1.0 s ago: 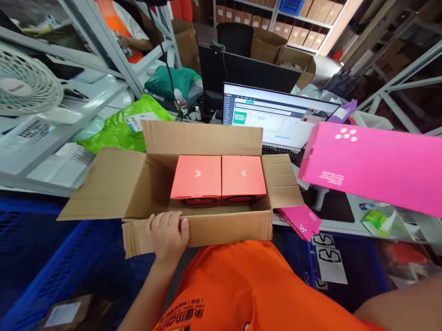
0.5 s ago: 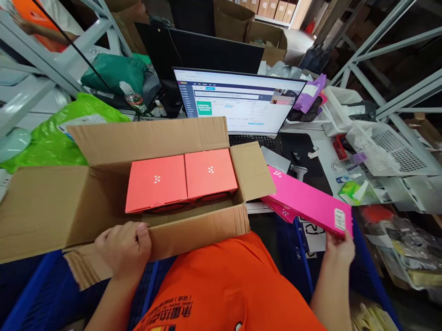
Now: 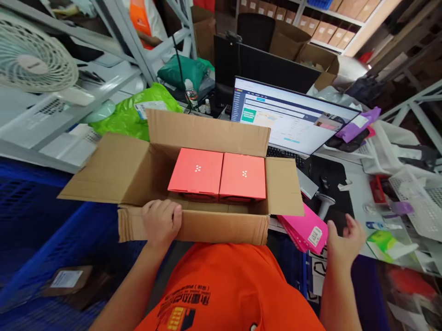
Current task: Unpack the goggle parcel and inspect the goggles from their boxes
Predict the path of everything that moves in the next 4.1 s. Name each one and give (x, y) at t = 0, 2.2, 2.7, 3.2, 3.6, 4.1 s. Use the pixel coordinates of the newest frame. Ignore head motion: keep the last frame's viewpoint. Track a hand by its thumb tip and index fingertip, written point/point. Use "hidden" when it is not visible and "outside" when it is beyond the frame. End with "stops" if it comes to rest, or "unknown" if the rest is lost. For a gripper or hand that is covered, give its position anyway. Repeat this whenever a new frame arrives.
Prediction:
brown cardboard carton: (193, 188) outside outside outside outside (28, 321)
coral goggle box: (243, 177) (235, 163) (233, 168) (215, 169) (195, 169) (195, 169)
coral goggle box: (197, 174) (197, 174) (197, 174) (197, 174) (42, 286) (107, 255)
left hand: (179, 205)/(179, 212) outside unknown
right hand: (325, 218)/(341, 208) (267, 168)/(270, 122) (257, 165)/(246, 167) unknown

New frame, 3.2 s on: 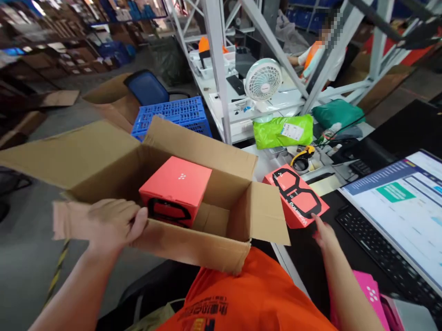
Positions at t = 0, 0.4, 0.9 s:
brown cardboard carton: (166, 198) (190, 195) (198, 196)
coral goggle box: (313, 209) (301, 196) (301, 196)
coral goggle box: (176, 190) (193, 187) (216, 199)
left hand: (145, 207)/(133, 223) (181, 201)/(168, 210) (197, 200)/(182, 207)

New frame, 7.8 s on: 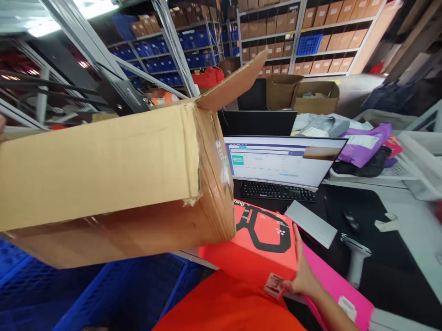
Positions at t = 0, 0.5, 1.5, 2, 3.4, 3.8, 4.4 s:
brown cardboard carton: hidden (163, 180) (169, 174) (168, 174) hidden (35, 277) (44, 261)
coral goggle box: (252, 244) (287, 276) (284, 270) (279, 266) hidden (184, 218) (171, 201)
right hand: (279, 281)/(296, 227) outside/(345, 268) (340, 330)/(342, 268) (328, 322)/(334, 262) unknown

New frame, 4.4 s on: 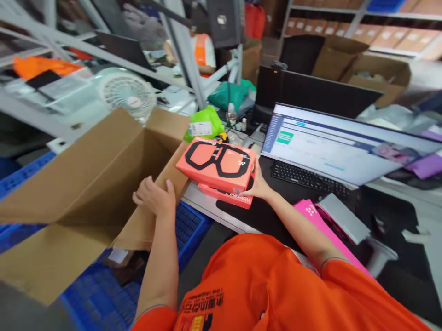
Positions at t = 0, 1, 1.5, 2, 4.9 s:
brown cardboard carton: (104, 193) (212, 196) stops
coral goggle box: (227, 193) (228, 191) (237, 195) stops
slim pink goggle box: hidden hidden hidden (351, 290) (328, 245)
left hand: (166, 182)/(149, 177) (183, 185)/(197, 179) (204, 197)/(197, 189) (219, 212)/(215, 206) unknown
right hand: (238, 196)/(256, 157) (249, 197)/(253, 185) (262, 176)/(258, 172) (285, 222)/(284, 213) (352, 291)/(345, 293)

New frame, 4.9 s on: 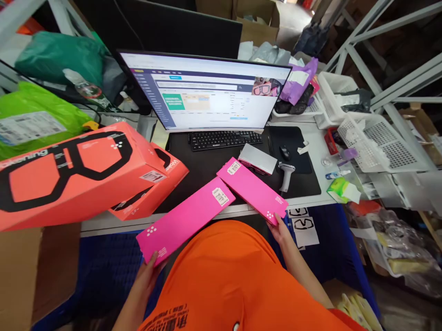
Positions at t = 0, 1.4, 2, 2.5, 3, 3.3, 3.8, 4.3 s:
slim pink goggle box: (252, 190) (207, 211) (208, 208) (220, 205) (217, 210) (222, 210) (216, 212) (164, 186)
right hand: (274, 212)/(273, 215) (244, 213)/(236, 189) (243, 209)/(233, 156) (247, 205)/(232, 170) (266, 197)/(236, 166) (249, 196)/(245, 167) (224, 165)/(214, 156) (211, 227)/(187, 205)

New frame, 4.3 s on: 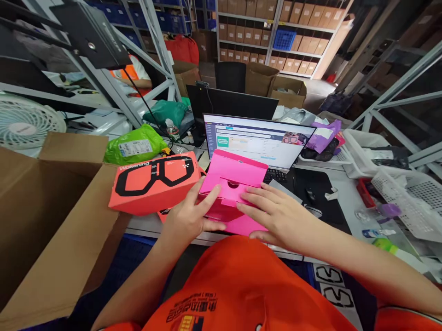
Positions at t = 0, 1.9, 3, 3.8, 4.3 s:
slim pink goggle box: (231, 191) (240, 210) (233, 228) (200, 250) (222, 233)
left hand: (227, 224)/(220, 187) (238, 235)/(210, 219) (230, 253)/(242, 207) (210, 261)/(211, 229) (213, 257)/(211, 229)
right hand: (250, 231)/(238, 209) (250, 222)/(248, 205) (371, 221)/(348, 212) (287, 223)/(279, 221) (271, 242)/(269, 227)

